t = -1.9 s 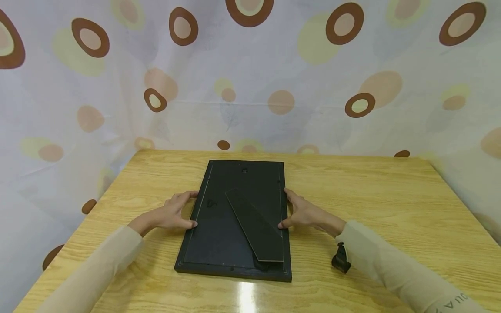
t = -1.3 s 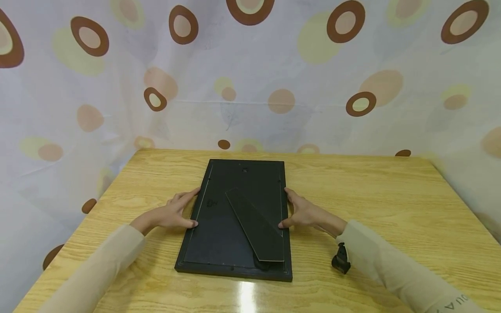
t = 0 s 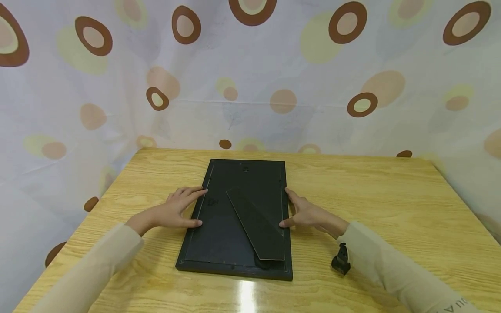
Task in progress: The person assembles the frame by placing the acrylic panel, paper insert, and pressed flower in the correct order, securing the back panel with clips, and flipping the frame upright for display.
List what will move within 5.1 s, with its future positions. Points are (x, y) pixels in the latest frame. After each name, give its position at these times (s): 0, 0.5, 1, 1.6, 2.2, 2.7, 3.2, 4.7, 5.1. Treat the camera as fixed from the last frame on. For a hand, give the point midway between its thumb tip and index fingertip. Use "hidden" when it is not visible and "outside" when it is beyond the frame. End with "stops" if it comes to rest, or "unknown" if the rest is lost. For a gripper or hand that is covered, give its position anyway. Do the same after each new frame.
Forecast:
left hand: (213, 204) (226, 225) (217, 218) (216, 225) (218, 224) (219, 220) (219, 219) (214, 209) (215, 198)

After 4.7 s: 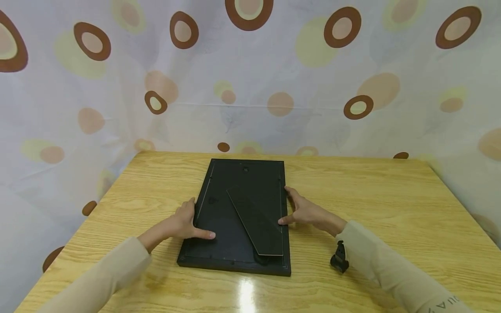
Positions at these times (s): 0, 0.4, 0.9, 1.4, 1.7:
black picture frame with kickstand: (241, 213) (241, 213) (241, 212) (247, 200) (252, 193)
left hand: (212, 211) (214, 200) (218, 199) (220, 189) (220, 182)
right hand: (287, 201) (285, 198) (286, 198) (291, 188) (296, 182)

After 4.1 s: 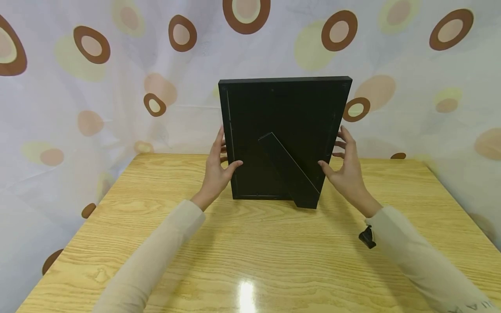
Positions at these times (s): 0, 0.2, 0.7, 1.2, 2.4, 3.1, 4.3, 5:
black picture frame with kickstand: hidden (281, 141) (281, 141) (281, 142) (283, 142) (284, 150) stops

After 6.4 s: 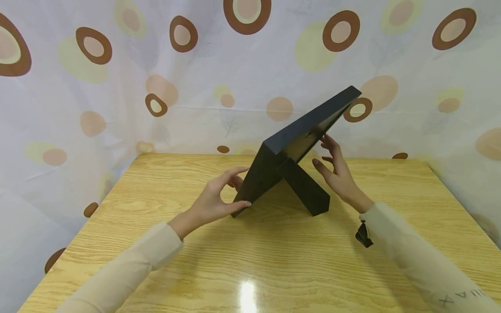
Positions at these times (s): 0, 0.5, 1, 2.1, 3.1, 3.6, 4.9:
black picture frame with kickstand: (291, 152) (293, 153) (293, 153) (293, 158) (296, 164) (297, 164) (293, 167)
left hand: (255, 186) (264, 194) (258, 198) (262, 208) (299, 223) (274, 170) (252, 168)
right hand: (323, 147) (319, 145) (342, 123) (331, 110) (327, 102) (341, 99) (356, 125)

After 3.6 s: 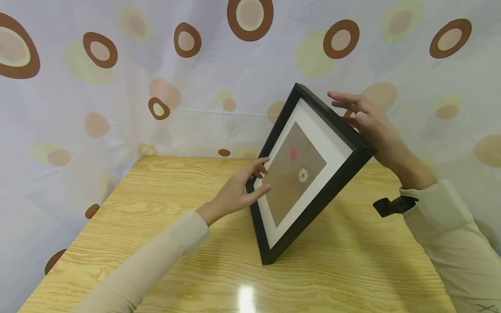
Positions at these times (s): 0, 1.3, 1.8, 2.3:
left hand: (275, 174) (253, 171) (244, 183) (242, 191)
right hand: (342, 105) (356, 130) (362, 117) (355, 106)

